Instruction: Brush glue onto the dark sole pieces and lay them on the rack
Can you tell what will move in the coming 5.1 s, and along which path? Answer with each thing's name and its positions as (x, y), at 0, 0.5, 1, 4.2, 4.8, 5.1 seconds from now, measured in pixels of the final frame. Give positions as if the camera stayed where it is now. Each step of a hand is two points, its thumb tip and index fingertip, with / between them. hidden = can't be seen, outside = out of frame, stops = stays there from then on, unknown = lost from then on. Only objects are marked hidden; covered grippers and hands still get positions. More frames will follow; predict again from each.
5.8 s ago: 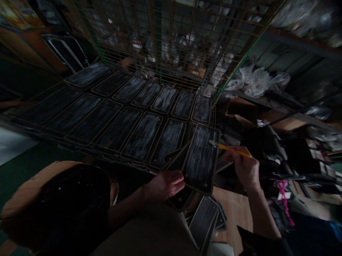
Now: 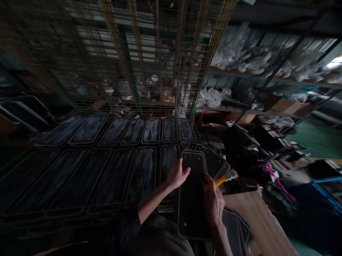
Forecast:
yellow-handled glue brush: (220, 181) (247, 188) (233, 161) (267, 196) (215, 161) (217, 191)
dark rectangular sole piece: (193, 195) (193, 192) (197, 188) (198, 187) (194, 185) (194, 184)
left hand: (189, 168)/(186, 158) (193, 168)/(189, 157) (195, 163)/(194, 152) (183, 210)/(178, 216) (180, 205)/(174, 216) (181, 205)/(176, 215)
right hand: (206, 186)/(205, 178) (227, 180)/(230, 178) (217, 163)/(219, 159) (262, 197)/(257, 187) (217, 166)/(214, 160) (223, 199)/(216, 190)

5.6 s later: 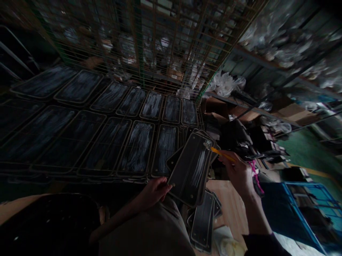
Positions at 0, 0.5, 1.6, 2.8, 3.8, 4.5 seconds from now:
yellow-handled glue brush: (219, 152) (208, 187) (200, 153) (215, 153) (224, 178) (217, 200)
right hand: (224, 158)/(221, 152) (215, 195)/(208, 185) (204, 157)/(200, 153) (217, 157)/(215, 152) (228, 185)/(225, 178) (226, 208)/(218, 199)

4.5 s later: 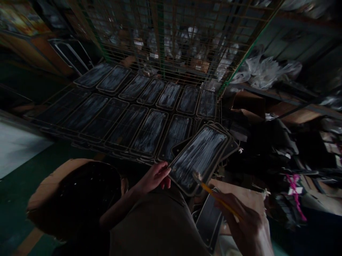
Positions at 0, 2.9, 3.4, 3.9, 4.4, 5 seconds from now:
yellow-handled glue brush: (215, 195) (232, 156) (233, 148) (220, 172) (215, 182) (219, 148)
dark rectangular sole piece: (198, 159) (54, 104) stops
left hand: (172, 169)/(170, 173) (113, 150)/(110, 153) (177, 172)/(177, 185) (178, 173)/(181, 185) (179, 175)/(179, 188) (179, 176)/(178, 184)
right hand: (224, 206)/(217, 194) (218, 167)/(215, 155) (232, 153)/(230, 146) (221, 180)/(218, 171) (224, 185)/(217, 178) (220, 153)/(218, 148)

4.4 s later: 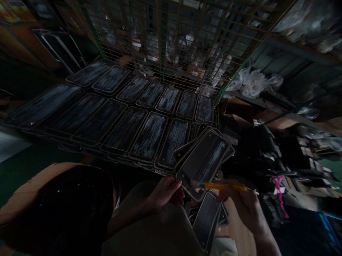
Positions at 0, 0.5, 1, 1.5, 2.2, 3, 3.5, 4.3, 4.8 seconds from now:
yellow-handled glue brush: (219, 186) (220, 153) (211, 175) (221, 148) (231, 173) (228, 163) (232, 184) (228, 195) (219, 175)
right hand: (228, 189)/(220, 183) (221, 158)/(219, 153) (221, 174)/(215, 172) (225, 152)/(221, 148) (243, 182)/(235, 177) (229, 170)/(226, 164) (236, 193)/(232, 184) (234, 200)/(227, 193) (227, 177)/(220, 173)

